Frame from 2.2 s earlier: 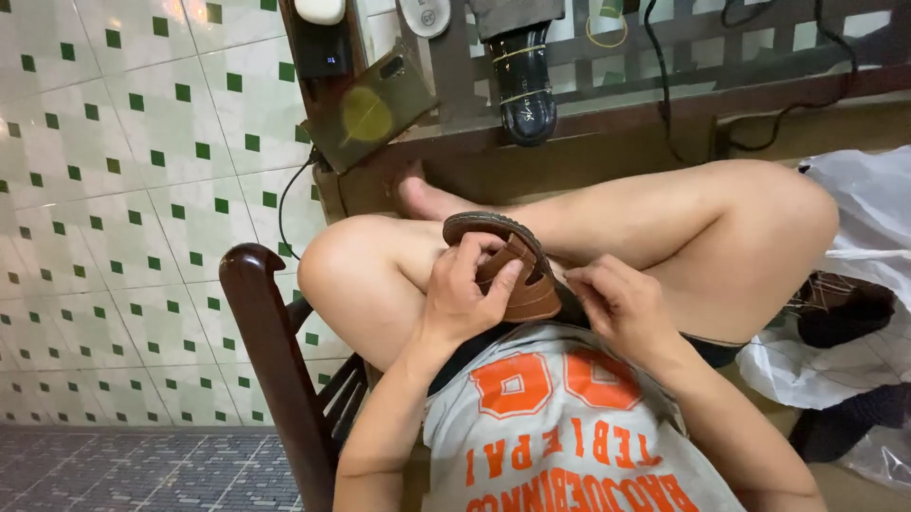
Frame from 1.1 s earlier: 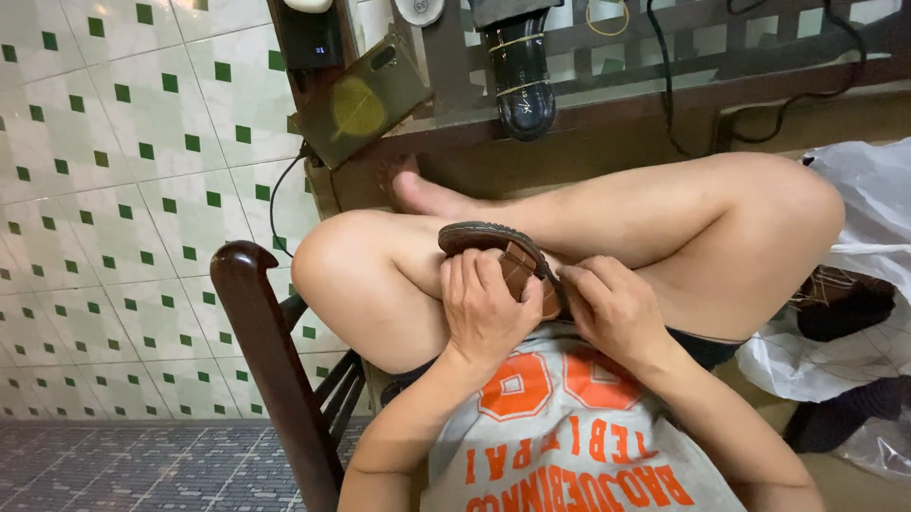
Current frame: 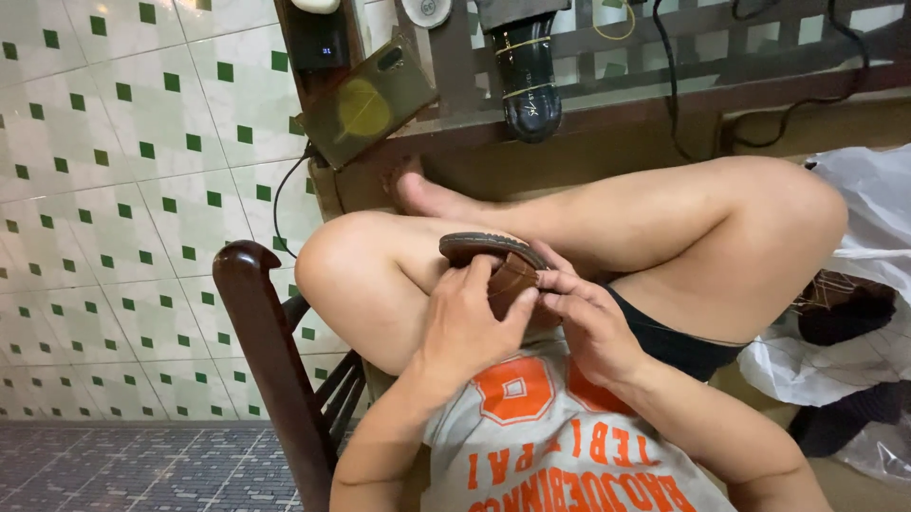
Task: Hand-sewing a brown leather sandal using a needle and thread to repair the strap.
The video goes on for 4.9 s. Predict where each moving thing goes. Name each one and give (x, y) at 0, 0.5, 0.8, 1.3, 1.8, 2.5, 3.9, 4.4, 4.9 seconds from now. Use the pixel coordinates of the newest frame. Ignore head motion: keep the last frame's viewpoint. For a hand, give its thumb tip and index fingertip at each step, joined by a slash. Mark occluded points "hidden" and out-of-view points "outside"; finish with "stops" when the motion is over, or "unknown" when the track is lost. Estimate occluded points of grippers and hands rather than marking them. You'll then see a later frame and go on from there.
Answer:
brown leather sandal: (507, 277) (509, 279) (508, 278) (507, 271) (510, 257) (515, 258) (519, 281) stops
needle with dark thread: hidden hidden hidden hidden hidden (554, 246) (554, 271) (562, 284) (548, 280)
left hand: (531, 298)/(498, 270) (538, 298)/(526, 291) (526, 282)/(513, 277) (477, 265)/(474, 263) (500, 267)/(493, 251) (500, 263)/(499, 257) (494, 264)/(498, 272) (483, 261)/(489, 271) (483, 261)/(488, 266)
right hand: (547, 302)/(523, 286) (547, 306)/(517, 298) (549, 322)/(522, 300) (555, 314)/(529, 289) (537, 264)/(542, 231) (570, 244)/(550, 242) (565, 283)/(561, 269) (564, 291)/(565, 303) (551, 289)/(547, 280)

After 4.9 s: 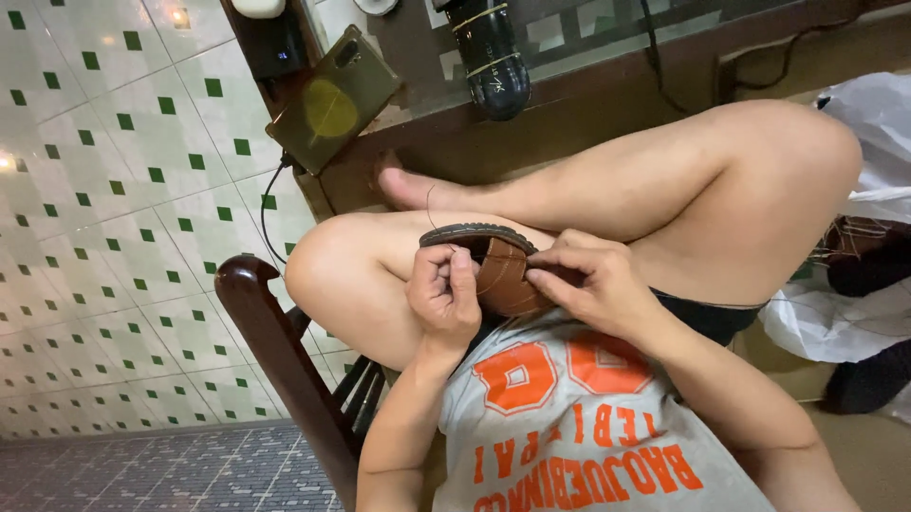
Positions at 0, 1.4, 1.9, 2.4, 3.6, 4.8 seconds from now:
needle with dark thread: (527, 265) (559, 239) (687, 224) (562, 248) hidden (589, 281)
right hand: (531, 274)/(527, 264) (581, 238)/(575, 246) (910, 183)/(909, 191) (678, 251)/(662, 223) (874, 307)/(872, 276) (613, 294)/(632, 301)

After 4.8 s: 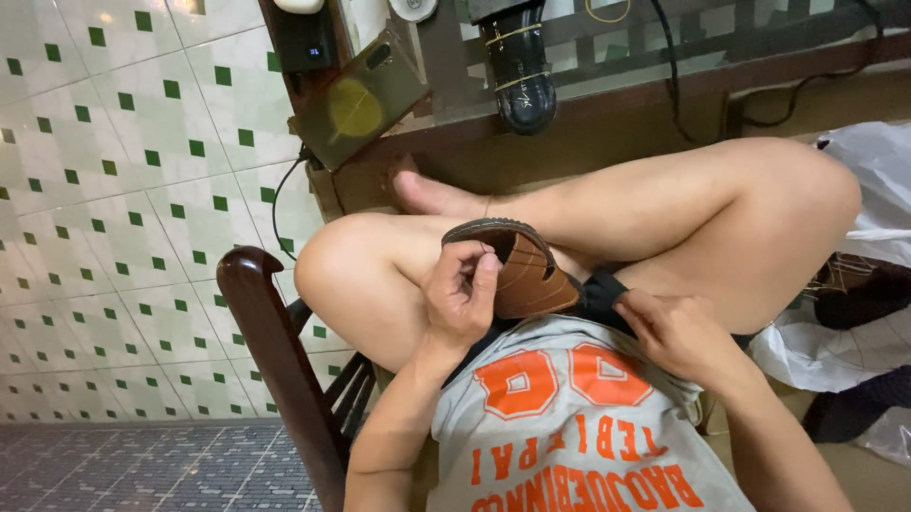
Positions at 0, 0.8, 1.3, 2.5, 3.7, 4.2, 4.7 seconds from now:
needle with dark thread: (605, 297) (556, 278) (550, 300) (541, 294) (524, 263) stops
left hand: (489, 255)/(491, 253) (533, 274)/(538, 271) (500, 263)/(511, 253) (515, 298)/(516, 300) (496, 287)/(498, 297) (502, 279)/(502, 280) (510, 283)/(507, 279)
right hand: (623, 312)/(640, 320) (564, 289)/(560, 284) (556, 318)/(552, 309) (545, 314)/(541, 308) (530, 266)/(527, 264) stops

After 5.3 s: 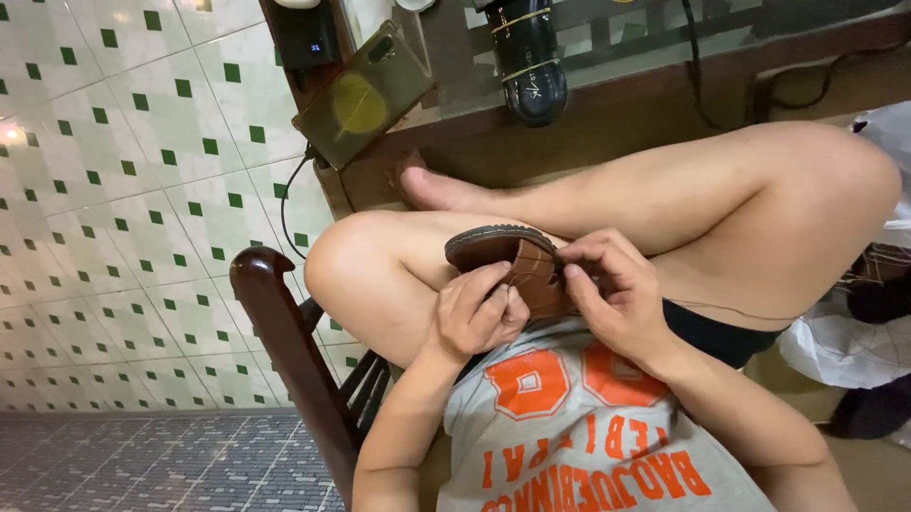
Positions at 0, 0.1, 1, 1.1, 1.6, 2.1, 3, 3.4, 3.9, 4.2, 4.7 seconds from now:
needle with dark thread: (558, 257) (558, 259) (517, 301) (516, 302) (520, 300) (535, 282) (561, 249) (560, 248) (551, 244) (575, 240) (618, 240)
left hand: (510, 286)/(508, 291) (511, 286)/(507, 292) (507, 315)/(500, 314) (507, 315)/(500, 314) (504, 316)/(497, 315) (514, 305)/(513, 301) (523, 294)/(522, 289) (524, 288)/(524, 286) (525, 285)/(525, 282) (525, 286)/(521, 280) (509, 264)/(512, 251)
right hand: (574, 263)/(561, 252) (574, 268)/(561, 255) (530, 316)/(523, 305) (528, 320)/(518, 308) (529, 317)/(522, 305) (542, 295)/(538, 286) (575, 273)/(566, 244) (571, 249)/(563, 250) (560, 248)/(557, 245) (588, 234)/(588, 227) (629, 237)/(627, 229)

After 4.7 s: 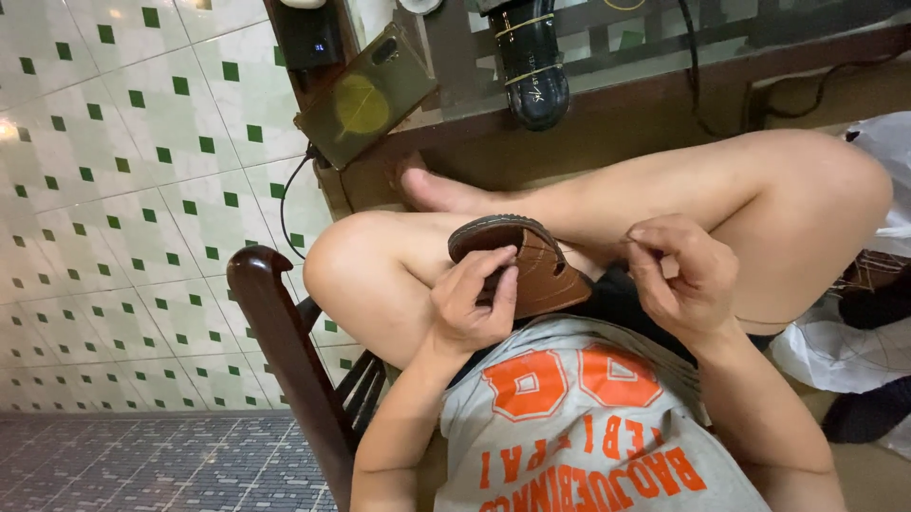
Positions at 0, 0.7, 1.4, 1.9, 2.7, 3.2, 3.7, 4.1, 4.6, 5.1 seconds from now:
needle with dark thread: (619, 242) (577, 322) (540, 258) (546, 263) (549, 266) (547, 267) (551, 259) (556, 261) (558, 263) (546, 253)
left hand: (512, 264)/(515, 251) (533, 274)/(527, 254) (531, 276)/(507, 238) (532, 273)/(517, 240) (540, 277)/(531, 249) (544, 270)/(545, 262) (539, 269)/(539, 264) (541, 271)/(537, 265) stops
right hand: (629, 240)/(628, 232) (584, 358)/(576, 343) (550, 265)/(546, 260) (553, 269)/(549, 264) (556, 272)/(553, 269) (555, 272)/(551, 268) (562, 264)/(553, 259) (560, 261)/(557, 258) (564, 271)/(562, 262) (553, 259)/(546, 250)

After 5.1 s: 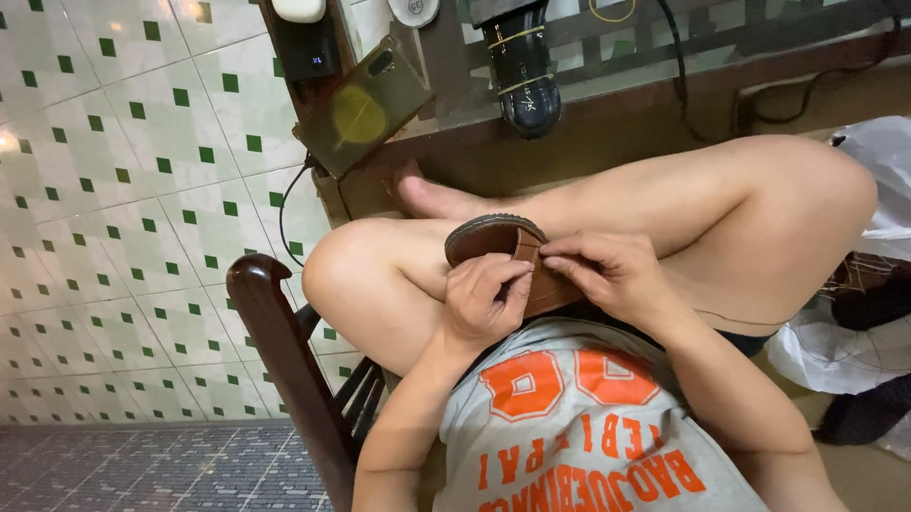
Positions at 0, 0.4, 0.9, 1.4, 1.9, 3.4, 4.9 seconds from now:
needle with dark thread: (541, 255) (536, 255) (559, 247) (547, 254) (559, 247) (551, 252) (580, 253)
left hand: (532, 270)/(526, 266) (528, 267)/(527, 265) (530, 269)/(527, 269) (529, 272)/(529, 273) (530, 268)/(530, 269) (534, 273)/(531, 273) (527, 264)/(521, 244)
right hand: (548, 260)/(541, 252) (543, 265)/(542, 254) (566, 237)/(569, 232) (553, 261)/(555, 259) (567, 243)/(568, 248) (555, 257)/(555, 259) (597, 254)/(594, 247)

